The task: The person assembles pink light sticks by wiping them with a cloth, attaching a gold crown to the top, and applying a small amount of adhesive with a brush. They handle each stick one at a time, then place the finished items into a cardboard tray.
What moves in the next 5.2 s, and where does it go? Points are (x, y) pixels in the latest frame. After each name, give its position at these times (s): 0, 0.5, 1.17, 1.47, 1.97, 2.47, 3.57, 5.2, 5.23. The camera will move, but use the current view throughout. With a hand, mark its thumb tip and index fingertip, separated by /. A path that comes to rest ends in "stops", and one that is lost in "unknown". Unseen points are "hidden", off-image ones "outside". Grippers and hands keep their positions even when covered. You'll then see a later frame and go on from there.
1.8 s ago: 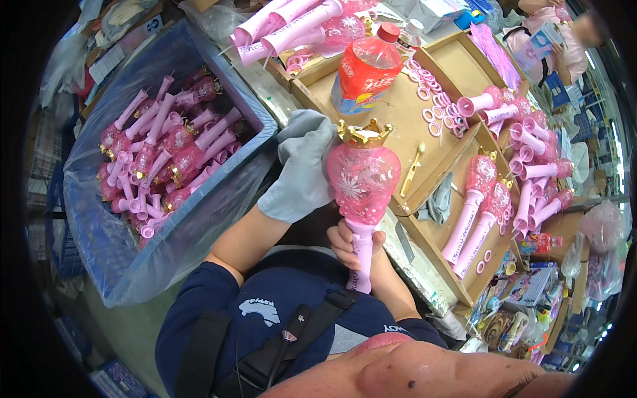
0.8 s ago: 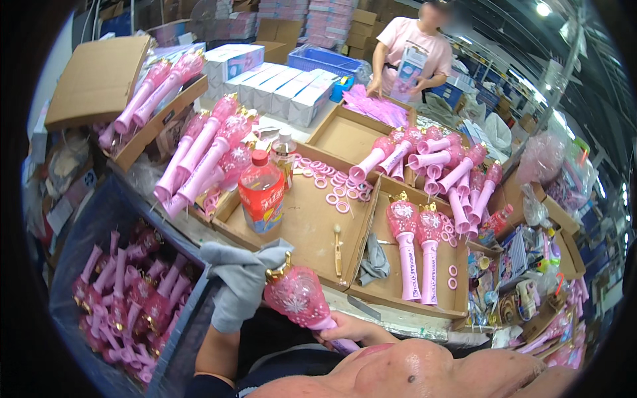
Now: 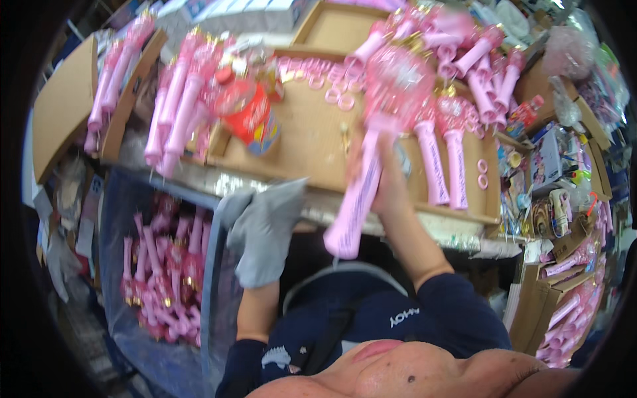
pink light stick with gold crown: (383, 124) (357, 107) (351, 126) (360, 129) (383, 127) (379, 125) (330, 160) (342, 227) (343, 227)
gray wiping cloth: (265, 227) (285, 232) (278, 245) (282, 234) (274, 219) (300, 236) (299, 250) (278, 237) (279, 236)
left hand: (267, 190)/(292, 185) (279, 202)/(311, 171) (271, 214)/(322, 186) (307, 192)/(309, 169) (313, 202)/(313, 190) (326, 207)/(325, 195) (307, 208)/(330, 220) (267, 190)/(292, 175) (267, 191)/(292, 175)
right hand: (384, 136)/(356, 135) (369, 75)/(358, 90) (364, 98)/(342, 110) (363, 114)/(346, 113) (352, 135)/(363, 118) (337, 157)/(353, 114) (352, 155)/(310, 150) (346, 260)/(344, 218) (345, 260)/(344, 218)

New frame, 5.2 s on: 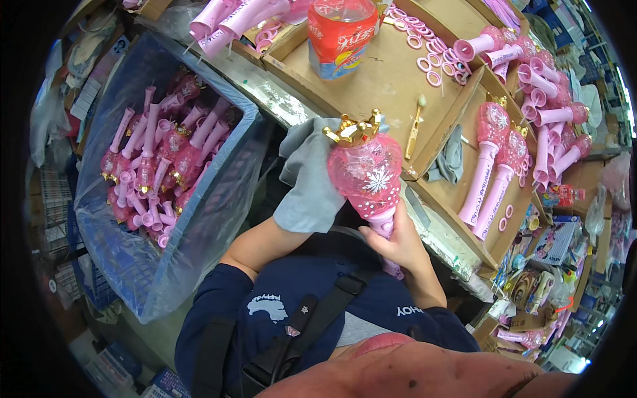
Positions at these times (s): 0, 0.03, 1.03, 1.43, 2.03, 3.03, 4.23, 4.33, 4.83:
pink light stick with gold crown: (374, 197) (375, 197) (338, 159) (347, 156) (354, 158) (354, 158) (369, 163) stops
gray wiping cloth: (310, 177) (311, 177) (317, 178) (330, 178) (337, 183) (333, 183) (337, 170) (335, 172) (327, 168)
thin blue paintbrush: hidden hidden (507, 272) (507, 272) (506, 264) (522, 291) (517, 290) (517, 288) (553, 281)
left hand: (324, 122)/(357, 119) (324, 122)/(357, 120) (337, 123)/(353, 122) (381, 126)/(389, 133) (393, 133)/(398, 145) (387, 133)/(394, 150) (363, 146)/(380, 169) (366, 148)/(383, 171) (368, 141)/(385, 165)
right hand: (362, 231)/(381, 188) (361, 231)/(380, 188) (466, 237)/(463, 231) (512, 285)/(511, 284) (492, 266)/(495, 265) (511, 288)/(514, 290) (514, 287)/(514, 291) (513, 286)/(514, 290) (552, 278)/(549, 277)

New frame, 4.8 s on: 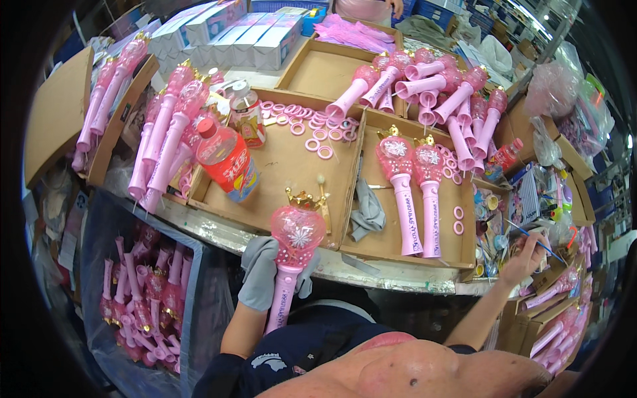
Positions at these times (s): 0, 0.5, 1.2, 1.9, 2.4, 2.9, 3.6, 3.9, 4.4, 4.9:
pink light stick with gold crown: (293, 255) (296, 258) (302, 264) (301, 267) (300, 267) (298, 267) (297, 264) (287, 265) (314, 253) (311, 260)
gray wiping cloth: (261, 273) (260, 268) (265, 271) (263, 273) (262, 272) (261, 272) (262, 270) (254, 274) (276, 281) (276, 283)
thin blue paintbrush: (532, 239) (377, 167) (370, 168) (350, 174) (349, 174) (351, 171) (381, 157) (378, 176) (331, 271) (331, 272)
left hand: (279, 241)/(307, 250) (284, 246)/(293, 244) (282, 257)/(283, 258) (289, 259)/(289, 258) (290, 258)/(292, 255) (291, 257)/(294, 253) (288, 255)/(301, 248) (272, 242)/(298, 241) (301, 264)/(299, 245) (292, 257)/(296, 246)
right hand: (532, 235)/(531, 236) (391, 161)/(388, 148) (383, 162)/(382, 149) (358, 175)/(361, 160) (360, 175)/(363, 161) (358, 172)/(359, 159) (391, 156)/(384, 150) (379, 167)/(368, 158) (299, 263)/(337, 207) (301, 274)/(328, 213)

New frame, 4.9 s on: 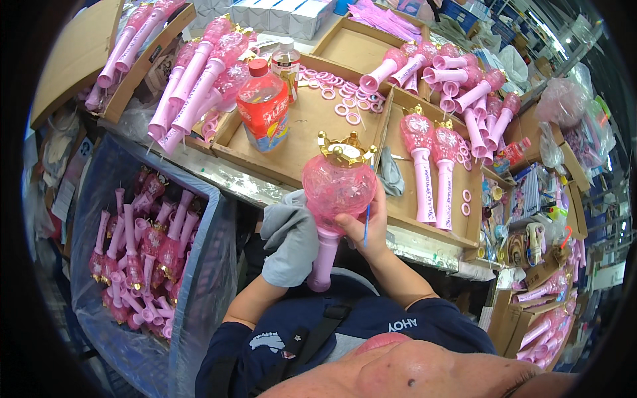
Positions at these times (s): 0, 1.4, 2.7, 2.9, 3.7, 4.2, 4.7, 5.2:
pink light stick with gold crown: (334, 215) (318, 212) (322, 220) stops
gray wiping cloth: (291, 239) (285, 222) (286, 228) stops
thin blue paintbrush: (367, 217) (415, 127) (398, 144) (399, 145) (401, 145) (402, 145) (405, 143) (402, 138)
left hand: (312, 213)/(316, 203) (323, 207)/(321, 201) (316, 213)/(321, 205) (317, 212)/(321, 206) (319, 219)/(319, 205) (318, 216)/(319, 205) (315, 219)/(319, 211) (327, 224)/(316, 208)
right hand: (333, 220)/(360, 167) (418, 126)/(404, 124) (390, 140)/(400, 133) (390, 141)/(403, 134) (387, 144)/(403, 136) (389, 143)/(405, 136) (395, 138)/(409, 131) (393, 133)/(404, 127)

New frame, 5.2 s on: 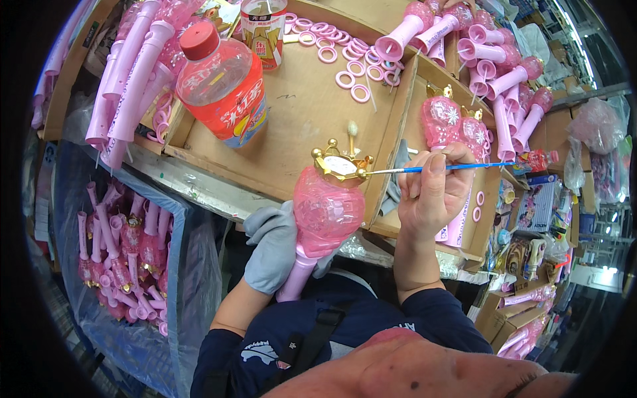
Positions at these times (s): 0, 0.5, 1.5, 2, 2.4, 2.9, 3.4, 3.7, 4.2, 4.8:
pink light stick with gold crown: (317, 235) (316, 236) (319, 240) (299, 266) (306, 261) (281, 233) (308, 238) (308, 239) (405, 274) (345, 287)
gray wiping cloth: (272, 246) (271, 246) (266, 244) (262, 250) (336, 245) (274, 244) (285, 245) (287, 248) (335, 274) (297, 275)
thin blue paintbrush: (444, 167) (443, 170) (367, 264) (299, 324) (304, 345) (535, 275) (492, 250) (490, 244) (513, 266) hidden
left hand: (321, 238)/(307, 216) (307, 229)/(304, 212) (301, 226)/(303, 206) (298, 193)/(316, 182) (298, 190)/(316, 184) (261, 192)/(282, 193) (265, 188)/(297, 175) (256, 193)/(296, 182) (381, 247)/(358, 196) (351, 249)/(324, 214)
right hand: (432, 158)/(448, 149) (431, 159)/(447, 150) (313, 243)/(346, 227) (288, 301)/(271, 302) (291, 315)/(276, 319) (530, 263)/(533, 248) (483, 252)/(482, 255) (477, 248)/(478, 253) (413, 253)/(425, 220) (445, 169)/(456, 164)

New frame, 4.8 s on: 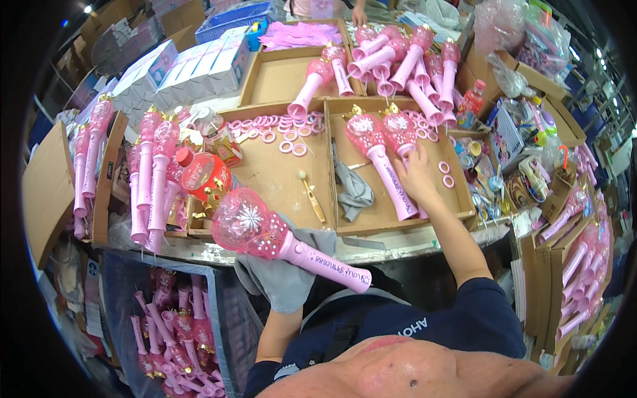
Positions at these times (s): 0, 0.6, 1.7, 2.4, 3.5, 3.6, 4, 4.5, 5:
pink light stick with gold crown: (279, 242) (276, 247) (284, 226) (427, 131) (420, 143) (420, 143) (420, 143) hidden hidden
gray wiping cloth: (284, 274) (280, 278) (289, 266) (254, 257) (229, 277) (217, 282) (188, 300) (195, 299) (187, 314)
pink light stick with gold crown: (407, 151) (403, 151) (393, 152) (393, 152) (393, 152) (393, 152) (393, 152) hidden hidden
red-labeled plastic bottle: (206, 176) (206, 176) (206, 176) (206, 176) (206, 176) (206, 176) (187, 209) (128, 233) (173, 224)
left hand: (316, 244)/(283, 225) (314, 249)/(284, 229) (316, 235)/(288, 209) (284, 229)/(278, 224) (227, 258)/(218, 242) (222, 253)/(208, 242) (180, 276)/(178, 279) (185, 285)/(174, 281) (155, 318)/(165, 308)
right hand: (397, 165)/(404, 156) (379, 168)/(392, 165) (344, 261)/(341, 209) (430, 172)/(438, 154) (317, 175)/(321, 133) (244, 190)/(255, 132) (202, 211)/(168, 197) (157, 242)/(142, 269) (189, 218)/(159, 197)

